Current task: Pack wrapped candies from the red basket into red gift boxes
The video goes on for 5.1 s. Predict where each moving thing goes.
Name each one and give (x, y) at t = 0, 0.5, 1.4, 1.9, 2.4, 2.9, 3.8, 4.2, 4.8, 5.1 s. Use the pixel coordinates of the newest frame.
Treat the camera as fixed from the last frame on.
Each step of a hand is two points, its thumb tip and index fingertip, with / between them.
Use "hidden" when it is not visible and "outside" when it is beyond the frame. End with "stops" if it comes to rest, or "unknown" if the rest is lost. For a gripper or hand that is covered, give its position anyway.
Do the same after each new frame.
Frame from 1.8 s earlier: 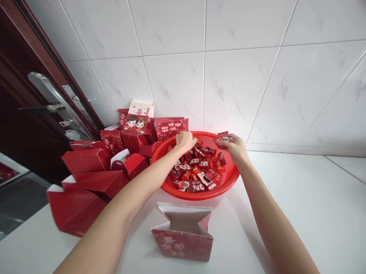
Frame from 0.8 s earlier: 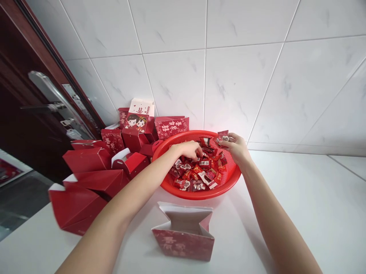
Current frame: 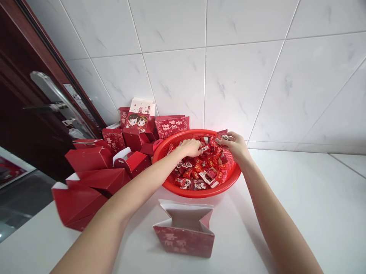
left hand: (202, 152)/(198, 152) (197, 147)/(198, 141) (198, 160)/(205, 157) (192, 160)/(201, 161) (191, 189)/(205, 181) (200, 158)/(198, 161) (184, 169)/(196, 160) (186, 161)/(197, 155) (180, 142)/(183, 140) (188, 151)/(184, 146)

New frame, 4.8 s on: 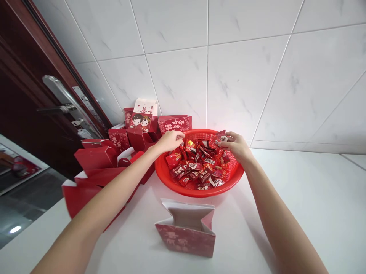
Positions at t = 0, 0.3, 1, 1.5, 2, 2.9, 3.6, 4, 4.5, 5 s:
left hand: (182, 142)/(185, 139) (190, 151)/(187, 146) (183, 150)/(188, 150) (188, 166)/(193, 152) (192, 163)/(192, 159) (199, 150)/(198, 152) (200, 144)/(198, 148) (209, 155)/(206, 152) (208, 149)/(205, 148) (208, 149)/(211, 145)

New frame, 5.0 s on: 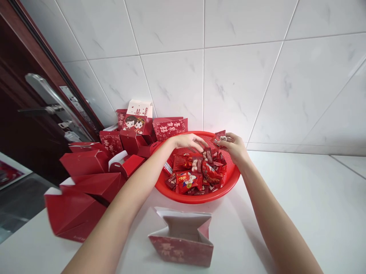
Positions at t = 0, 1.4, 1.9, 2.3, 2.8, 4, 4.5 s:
left hand: (204, 152)/(208, 148) (197, 167)/(197, 156) (196, 159)/(200, 161) (173, 177)/(180, 180) (184, 189)/(184, 179) (185, 154)/(181, 160) (190, 149)/(185, 156)

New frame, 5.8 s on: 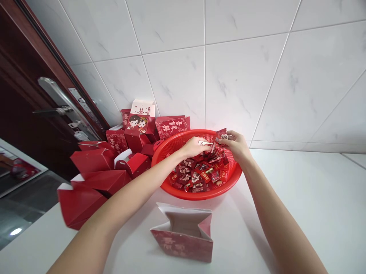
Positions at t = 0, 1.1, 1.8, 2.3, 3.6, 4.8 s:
left hand: (214, 149)/(211, 150) (212, 167)/(218, 170) (213, 141)/(213, 139) (208, 158)/(215, 155) (208, 154)/(208, 146) (194, 140)/(200, 134)

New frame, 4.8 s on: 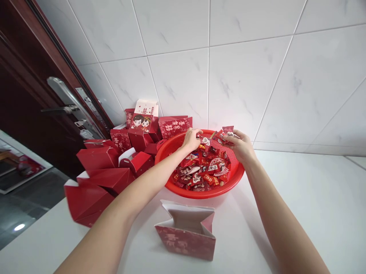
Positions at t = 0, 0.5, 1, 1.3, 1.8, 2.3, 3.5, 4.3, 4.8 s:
bunch of red wrapped candies: (225, 135) (226, 135) (225, 135) (225, 134) (225, 134) (224, 135) (225, 135) (220, 140) (198, 199)
small red and white wrapped candy: hidden hidden hidden hidden hidden hidden (213, 149) (202, 160) (174, 229)
left hand: (197, 140)/(202, 134) (197, 142)/(203, 137) (206, 156)/(208, 158) (201, 153)/(208, 149) (200, 149)/(206, 145) (200, 152)/(205, 148) (217, 150)/(216, 149) (202, 169)/(206, 155) (172, 212)/(172, 225)
right hand: (222, 136)/(226, 133) (221, 135)/(225, 134) (222, 136)/(224, 133) (221, 135)/(226, 134) (221, 136)/(225, 134) (220, 137)/(225, 134) (221, 136)/(225, 133) (216, 147)/(218, 135) (199, 214)/(199, 194)

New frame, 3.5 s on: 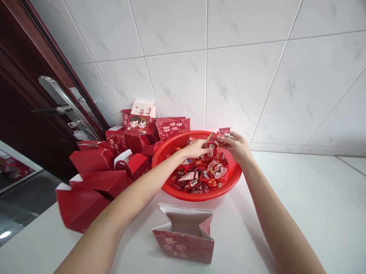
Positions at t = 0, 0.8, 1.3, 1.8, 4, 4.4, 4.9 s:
bunch of red wrapped candies: (222, 136) (219, 142) (197, 202) (188, 234) hidden hidden hidden
open red floral gift box: (184, 234) (184, 234) (184, 234) (193, 244) (193, 259) (195, 255) (193, 259)
small red and white wrapped candy: (211, 150) (200, 161) (173, 234) hidden hidden hidden hidden
left hand: (215, 151)/(214, 150) (200, 170)/(204, 156) (170, 215)/(170, 229) outside/(190, 228) outside/(198, 254) outside/(200, 252) outside/(198, 254)
right hand: (219, 138)/(223, 134) (215, 149)/(216, 136) (198, 217)/(198, 197) (192, 241)/(174, 229) outside outside unknown

